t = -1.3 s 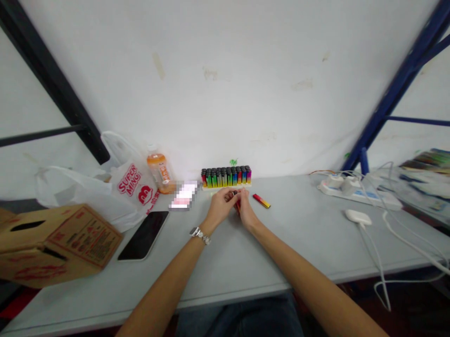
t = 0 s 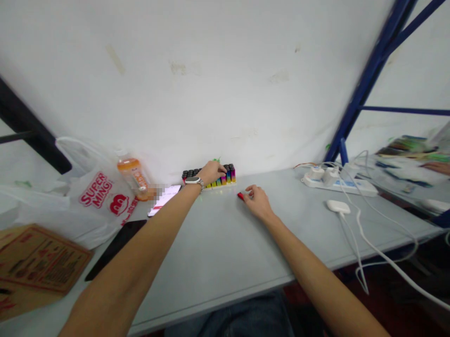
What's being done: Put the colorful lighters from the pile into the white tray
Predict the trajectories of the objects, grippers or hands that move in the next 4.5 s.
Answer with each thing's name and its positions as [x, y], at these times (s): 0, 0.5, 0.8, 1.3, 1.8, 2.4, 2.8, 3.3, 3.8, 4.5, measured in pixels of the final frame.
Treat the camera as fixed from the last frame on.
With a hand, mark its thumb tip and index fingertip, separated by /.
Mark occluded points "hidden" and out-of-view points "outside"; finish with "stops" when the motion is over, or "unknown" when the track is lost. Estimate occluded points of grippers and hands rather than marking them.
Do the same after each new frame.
red and yellow lighter: [244, 198] [240, 200] [231, 195] [217, 200] [223, 204] [216, 206] [218, 205] [222, 205] [224, 190] [227, 172]
left hand: [225, 175]/[228, 174] [221, 178]/[227, 172] [217, 176]/[221, 165] [208, 199]/[214, 200] [215, 206]/[220, 208] [216, 205]/[219, 211] [217, 206]/[220, 210] [217, 206]/[221, 209] [217, 192]/[217, 194] [230, 168]/[231, 169]
right hand: [245, 195]/[246, 192] [239, 201]/[242, 202] [228, 198]/[230, 196] [221, 186]/[218, 203] [226, 194]/[222, 208] [228, 187]/[215, 208] [223, 188]/[216, 209] [227, 192]/[220, 209] [217, 194]/[219, 196] [248, 182]/[249, 183]

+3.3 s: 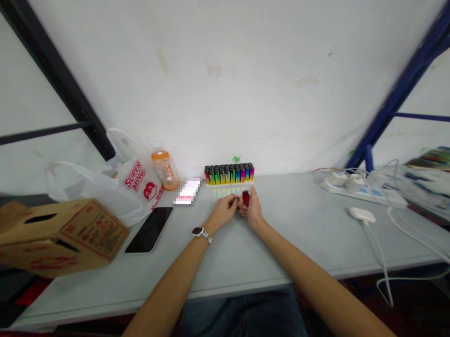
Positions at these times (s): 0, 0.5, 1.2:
red and yellow lighter: [246, 198] [248, 185] [250, 169]
left hand: [239, 200]/[242, 203] [241, 186]/[240, 189] [252, 165]/[253, 166]
right hand: [249, 187]/[243, 202] [240, 189]/[242, 191] [270, 180]/[270, 182]

